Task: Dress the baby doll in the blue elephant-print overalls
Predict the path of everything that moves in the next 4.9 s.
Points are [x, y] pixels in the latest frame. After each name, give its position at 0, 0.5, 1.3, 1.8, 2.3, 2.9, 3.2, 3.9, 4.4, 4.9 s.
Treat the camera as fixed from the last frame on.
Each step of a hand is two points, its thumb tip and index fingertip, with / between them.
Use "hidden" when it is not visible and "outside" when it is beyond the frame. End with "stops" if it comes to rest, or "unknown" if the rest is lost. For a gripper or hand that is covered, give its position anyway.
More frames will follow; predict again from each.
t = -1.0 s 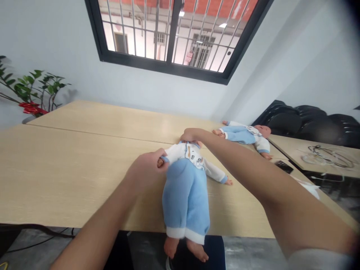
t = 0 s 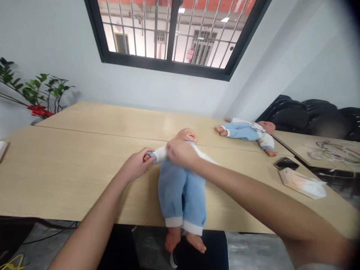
baby doll in blue elephant-print overalls: [183, 174] [188, 174] [184, 176] [186, 177] [190, 175] [187, 174] [187, 174] [190, 175] [193, 176] [196, 180]
left hand: [155, 157]/[154, 154] [152, 156]/[151, 152] [165, 146]/[163, 141] [201, 161]/[203, 162] [203, 161]/[204, 161] [201, 160]/[204, 160] [205, 159]/[206, 160] [207, 153]/[205, 154] [203, 152]/[203, 155] [208, 162]/[200, 163]

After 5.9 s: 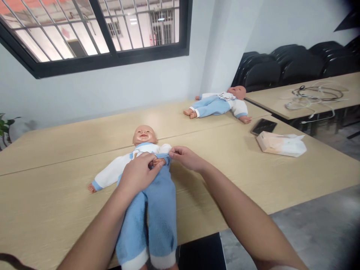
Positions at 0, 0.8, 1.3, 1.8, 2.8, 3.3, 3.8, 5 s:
baby doll in blue elephant-print overalls: [149, 187] [153, 187] [157, 192] [161, 194] [156, 189] [157, 189] [156, 181] [160, 179]
left hand: [162, 161]/[155, 168] [160, 162]/[152, 169] [164, 189]/[153, 194] [149, 169]/[147, 182] [137, 167]/[138, 179] [161, 166]/[158, 177] [202, 187]/[191, 190] [140, 177]/[143, 168]
right hand: [168, 153]/[172, 158] [173, 147]/[173, 152] [173, 147]/[171, 151] unknown

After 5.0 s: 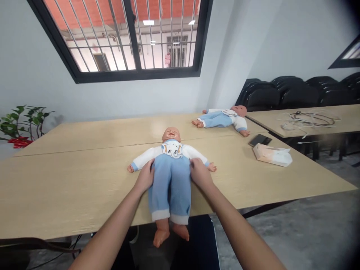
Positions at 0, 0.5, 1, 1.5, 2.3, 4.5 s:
baby doll in blue elephant-print overalls: [171, 171] [171, 170] [165, 164] [168, 165] [163, 163] [156, 165]
left hand: [155, 167]/[158, 160] [152, 158]/[154, 159] [155, 143]/[153, 133] [150, 150]/[152, 144] [164, 178]/[159, 163] [144, 172]/[149, 171]
right hand: [191, 165]/[188, 164] [187, 159]/[181, 158] [173, 142]/[179, 134] [179, 149]/[181, 144] [165, 173]/[169, 158] [165, 142]/[164, 146]

